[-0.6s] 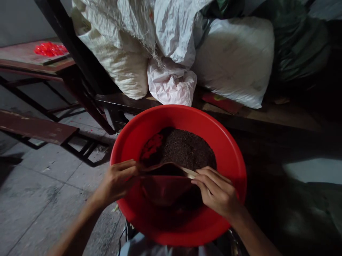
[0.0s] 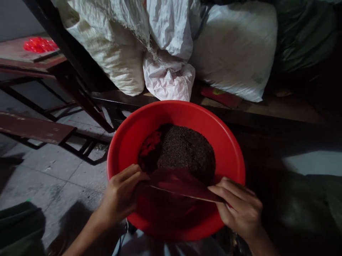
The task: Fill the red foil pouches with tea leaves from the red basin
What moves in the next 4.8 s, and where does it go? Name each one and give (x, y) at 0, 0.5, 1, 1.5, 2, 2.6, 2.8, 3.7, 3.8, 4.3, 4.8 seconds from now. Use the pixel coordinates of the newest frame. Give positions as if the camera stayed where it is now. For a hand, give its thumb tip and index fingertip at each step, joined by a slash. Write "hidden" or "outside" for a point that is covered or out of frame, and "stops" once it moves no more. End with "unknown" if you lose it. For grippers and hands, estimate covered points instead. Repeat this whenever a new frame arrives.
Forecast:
red foil pouch: (176, 191) (183, 189) (174, 183) (178, 187) (179, 188) (180, 188) (177, 189) (172, 190) (174, 190) (168, 195) (184, 192)
left hand: (144, 177)/(151, 182) (169, 185)/(169, 179) (159, 174)/(162, 175) (161, 181)/(167, 184) (159, 179)/(166, 181) (165, 182)/(168, 185) (168, 184)/(175, 189) (161, 189)/(172, 191) (163, 191)/(175, 190) (157, 197)/(165, 194) (151, 187)/(159, 187)
right hand: (217, 187)/(207, 194) (208, 181)/(205, 187) (198, 175)/(195, 187) (198, 187)/(186, 172) (199, 182)/(204, 197) (195, 183)/(196, 197) (185, 187)/(183, 192) (183, 187)/(178, 191) (183, 188)/(181, 198) (175, 189)/(180, 198) (216, 180)/(212, 184)

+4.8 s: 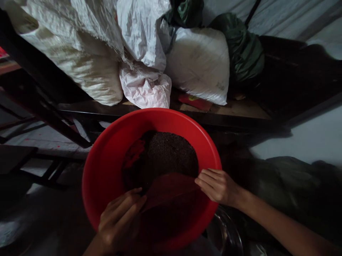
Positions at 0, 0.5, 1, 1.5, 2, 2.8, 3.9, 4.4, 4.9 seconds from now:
red foil pouch: (170, 199) (165, 200) (170, 200) (160, 199) (159, 187) (160, 187) (158, 189) (161, 189) (163, 192)
left hand: (136, 202)/(145, 201) (133, 199)/(140, 201) (147, 199)/(152, 194) (158, 184)/(157, 190) (161, 171)/(160, 176) (153, 160)/(158, 163) (152, 152)/(154, 157) (156, 172)/(158, 169) (152, 195)/(160, 201)
right hand: (198, 180)/(196, 185) (199, 181)/(195, 187) (194, 192)/(190, 188) (169, 195)/(163, 186) (174, 176)/(169, 179) (175, 203)/(168, 208) (163, 217)/(177, 220) (169, 206)/(181, 212) (171, 194)/(173, 198)

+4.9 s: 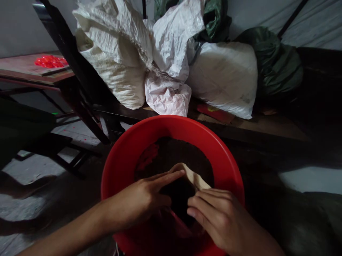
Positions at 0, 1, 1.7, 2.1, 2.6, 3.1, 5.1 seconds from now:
red foil pouch: (179, 201) (183, 210) (183, 202) (178, 201) (172, 209) (176, 210) (177, 206)
left hand: (168, 202)/(174, 210) (170, 204)/(171, 212) (163, 201)/(178, 192) (154, 186)/(163, 188) (136, 201)/(150, 196) (160, 199)/(164, 208) (154, 194)/(150, 204)
right hand: (188, 206)/(189, 211) (189, 203)/(179, 202) (219, 177)/(208, 171) (209, 191)/(209, 200) (210, 201)/(202, 200) (194, 203)/(191, 209) (204, 198)/(202, 185)

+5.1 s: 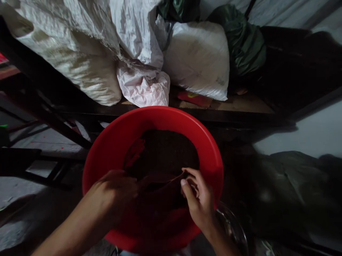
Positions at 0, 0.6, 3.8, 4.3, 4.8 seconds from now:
red foil pouch: (160, 193) (156, 197) hidden hidden (133, 118)
left hand: (136, 188)/(134, 198) (139, 178)/(147, 169) unknown
right hand: (185, 180)/(183, 169) (172, 224)/(163, 225) unknown

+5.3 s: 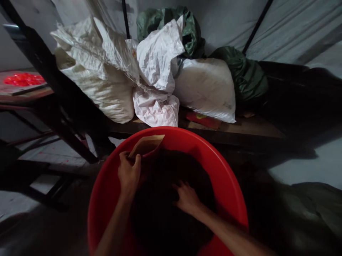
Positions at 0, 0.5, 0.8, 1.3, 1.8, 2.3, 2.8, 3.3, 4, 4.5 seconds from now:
red foil pouch: (145, 148) (156, 161) (155, 165) (148, 156) (147, 161) (152, 158) (150, 158) (154, 158) (153, 162) (151, 157)
left hand: (135, 155)/(129, 152) (138, 170)/(144, 149) (146, 168)/(152, 151) (130, 158)/(134, 149) (136, 171)/(139, 147) (146, 170)/(147, 145) (142, 167)/(142, 143) (147, 168)/(146, 145) (146, 169)/(152, 146) (140, 167)/(149, 146)
right hand: (174, 202)/(170, 185) (183, 186)/(177, 174) (161, 164)/(153, 152) (178, 149)/(178, 146) unknown

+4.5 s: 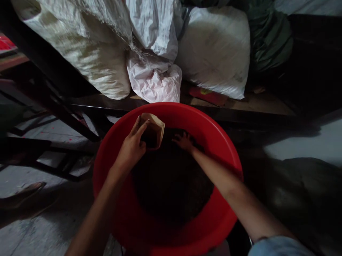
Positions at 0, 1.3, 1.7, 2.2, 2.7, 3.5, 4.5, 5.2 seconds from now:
red foil pouch: (152, 132) (151, 132) (144, 132) (147, 131) (144, 136) (145, 133) (149, 134) (152, 138)
left hand: (141, 142)/(149, 121) (146, 138)/(144, 120) (144, 140)/(129, 127) (145, 140)/(135, 129) (141, 142)/(133, 130) (138, 142)/(133, 129) (144, 143)/(135, 129) (148, 147)/(140, 131)
right hand: (172, 140)/(175, 136) (192, 125)/(190, 125) (170, 153)/(170, 147) (164, 194)/(158, 179) (148, 131)/(146, 117) (140, 199)/(138, 183) (189, 164)/(194, 154) (183, 181)/(178, 166)

